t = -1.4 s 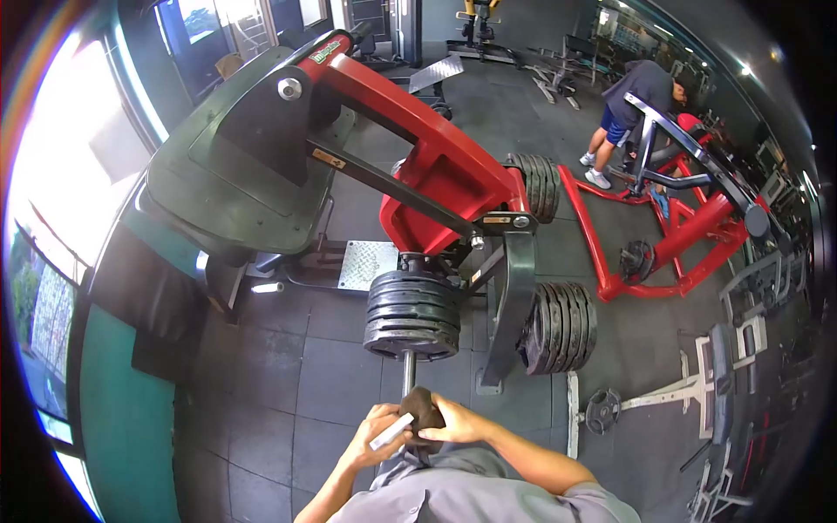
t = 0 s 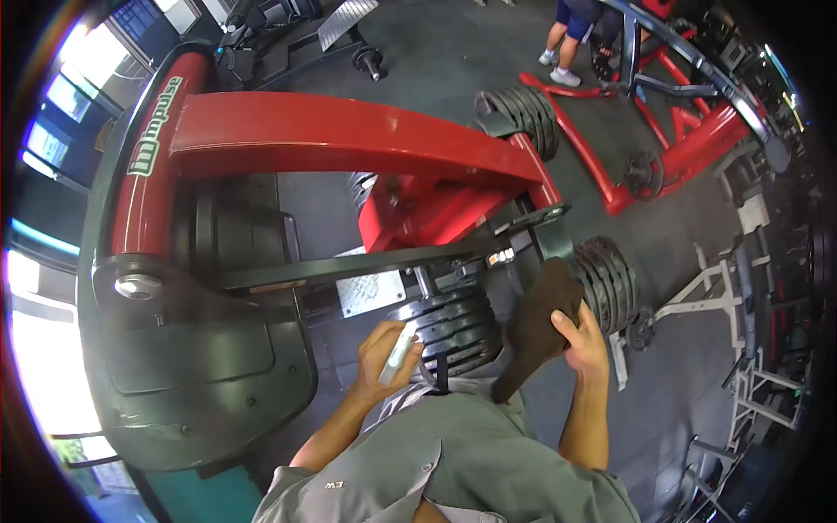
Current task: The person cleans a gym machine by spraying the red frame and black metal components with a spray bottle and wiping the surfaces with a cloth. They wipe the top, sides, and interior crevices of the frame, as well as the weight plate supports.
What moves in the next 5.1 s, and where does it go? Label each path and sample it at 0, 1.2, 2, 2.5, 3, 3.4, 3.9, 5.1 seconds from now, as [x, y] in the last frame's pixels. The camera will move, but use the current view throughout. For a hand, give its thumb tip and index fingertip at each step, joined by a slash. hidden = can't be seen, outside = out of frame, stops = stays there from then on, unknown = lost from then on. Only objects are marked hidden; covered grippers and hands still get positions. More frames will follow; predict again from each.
clear spray bottle with white nozzle: [396, 357] [382, 340] [357, 378] [388, 337] [431, 245] [441, 223] [442, 221] [394, 334]
brown cloth: [539, 324] [485, 148] [388, 215] [532, 274] [499, 321] [471, 327] [473, 328] [439, 192]
left hand: [418, 344]/[412, 338] [397, 328]/[393, 325] [367, 362]/[364, 362] [395, 327]/[391, 328] [440, 241]/[436, 241] [439, 210]/[432, 204] [443, 203]/[439, 201] [376, 335]/[379, 329]
right hand: [555, 314]/[552, 286] [501, 149]/[499, 150] [374, 176]/[380, 163] [560, 262]/[557, 251] [517, 325]/[511, 316] [484, 325]/[475, 321] [486, 328]/[477, 322] [411, 198]/[420, 180]

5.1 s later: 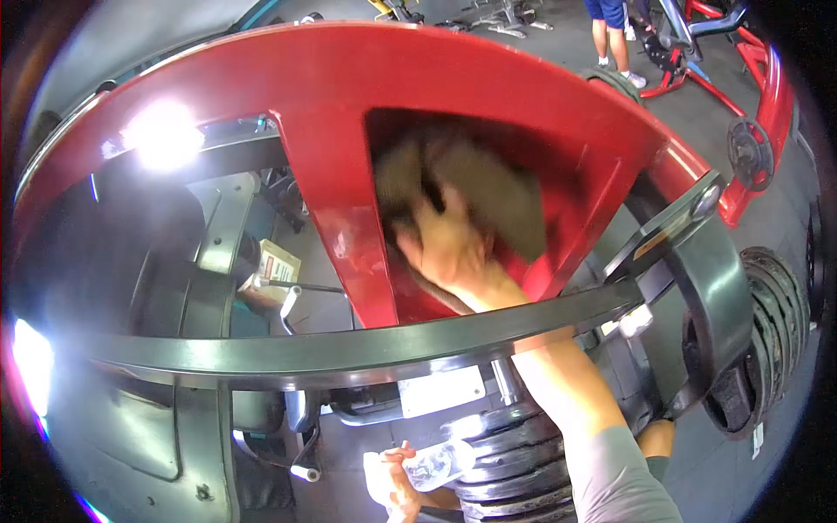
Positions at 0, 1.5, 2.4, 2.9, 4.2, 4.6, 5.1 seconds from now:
clear spray bottle with white nozzle: [421, 471] [436, 476] [437, 473] [434, 477] [423, 477] [402, 480] [430, 491]
brown cloth: [460, 199] [418, 250] [514, 236] [547, 223] [482, 357] [520, 372] [502, 339]
left hand: [385, 472]/[398, 459] [421, 468]/[423, 462] [425, 470]/[429, 468] [424, 481]/[424, 470] [424, 470]/[422, 463] [407, 470]/[404, 469] [439, 479]/[431, 481]
right hand: [406, 223]/[405, 177] [415, 205]/[395, 167] [549, 166]/[582, 148] [594, 196]/[633, 190] [479, 349]/[476, 318] [531, 370]/[529, 347] [495, 345]/[492, 334]

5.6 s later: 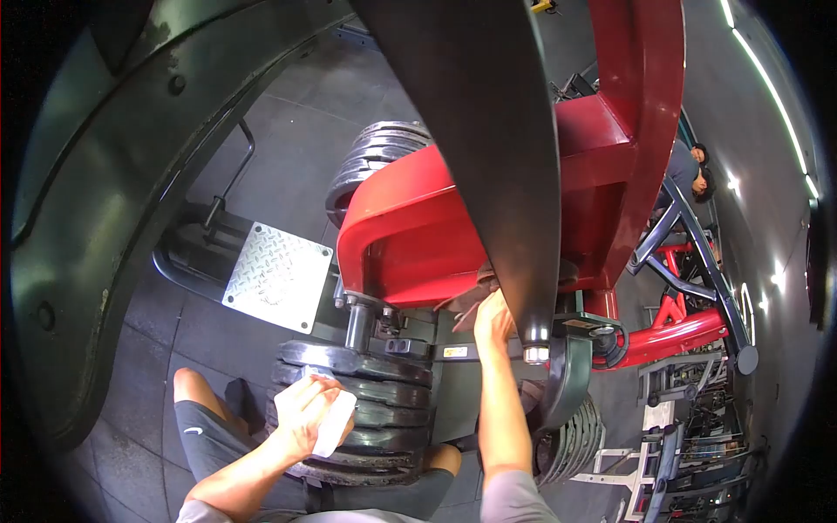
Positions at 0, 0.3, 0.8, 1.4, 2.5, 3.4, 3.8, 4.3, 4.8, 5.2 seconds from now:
clear spray bottle with white nozzle: [330, 412] [342, 424] [340, 408] [342, 427] [332, 418] [371, 425] [349, 429] [332, 430] [446, 508] [429, 487]
brown cloth: [473, 298] [439, 305] [440, 351] [560, 236] [524, 218] [573, 449] [547, 342] [597, 328] [540, 458] [527, 445]
left hand: [346, 400]/[342, 401] [357, 408]/[350, 406] [356, 406]/[338, 400] [362, 409]/[357, 407] [355, 412]/[344, 405] [392, 418]/[378, 412] [368, 418]/[363, 413] [351, 406]/[347, 388] [470, 512]/[486, 463] [451, 471]/[446, 440]
right hand: [500, 278]/[509, 266] [441, 321]/[446, 309] [459, 375]/[478, 362] [510, 253]/[598, 163] outside [590, 442]/[582, 422] [572, 347]/[560, 336] [646, 345]/[627, 308] [612, 427]/[587, 406] [548, 449]/[535, 419]

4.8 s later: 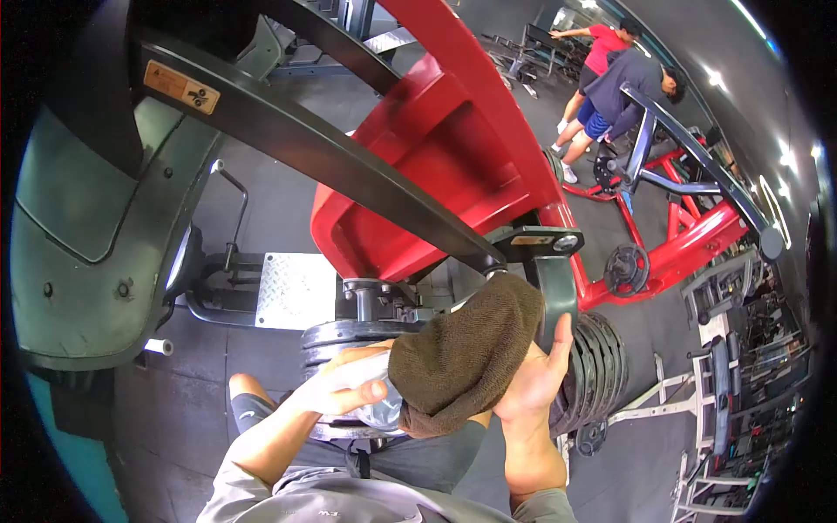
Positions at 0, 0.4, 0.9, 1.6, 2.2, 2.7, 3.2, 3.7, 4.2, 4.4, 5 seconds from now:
clear spray bottle with white nozzle: [373, 395] [358, 377] [320, 416] [389, 361] [386, 361] [389, 361] [422, 366] [554, 259] [535, 266] [536, 267] [527, 263]
brown cloth: [467, 353] [452, 342] [385, 371] [470, 364] [491, 339] [516, 365] [506, 377] [516, 408] [493, 403] [494, 405] [435, 373]
left hand: [383, 392]/[414, 360] [361, 354]/[377, 343] [352, 398]/[351, 396] [414, 377]/[398, 334] [401, 377]/[393, 334] [402, 380]/[390, 335] [419, 376]/[423, 352] [566, 249]/[546, 244] [554, 249]/[534, 245] [554, 257]/[532, 253] [417, 369]/[432, 344]
right hand: [543, 315]/[499, 296] [475, 344]/[463, 320] [401, 434]/[405, 386] [532, 348]/[514, 341] [553, 324]/[537, 312] [553, 358]/[540, 349] [538, 375]/[528, 365] [546, 406]/[538, 395] [526, 401]/[516, 390] [523, 405]/[513, 394] [425, 385]/[425, 374]

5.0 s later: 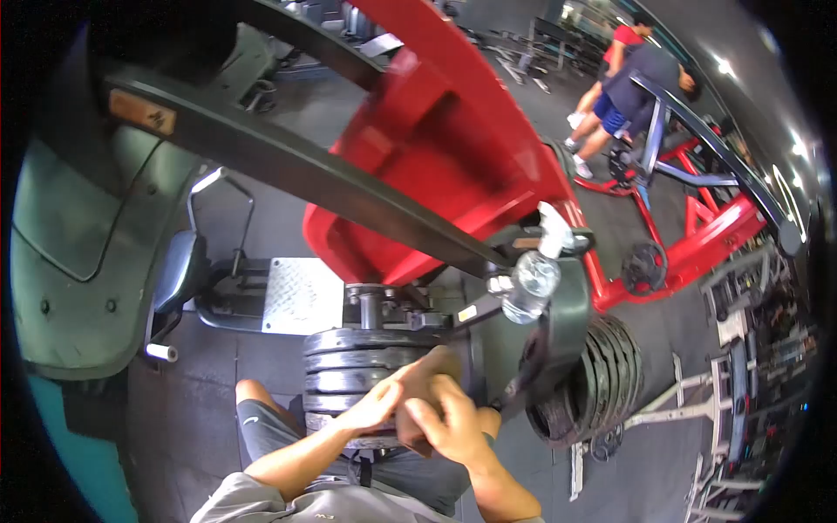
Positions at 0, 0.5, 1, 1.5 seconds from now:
brown cloth: [425, 390] [282, 211] [415, 91] [321, 195]
left hand: [405, 386]/[426, 357] [336, 188]/[324, 166] [410, 76]/[412, 43] [346, 184]/[332, 152]
right hand: [412, 403]/[415, 390] [349, 208]/[387, 174] [347, 208]/[396, 178] [411, 194]/[409, 201]

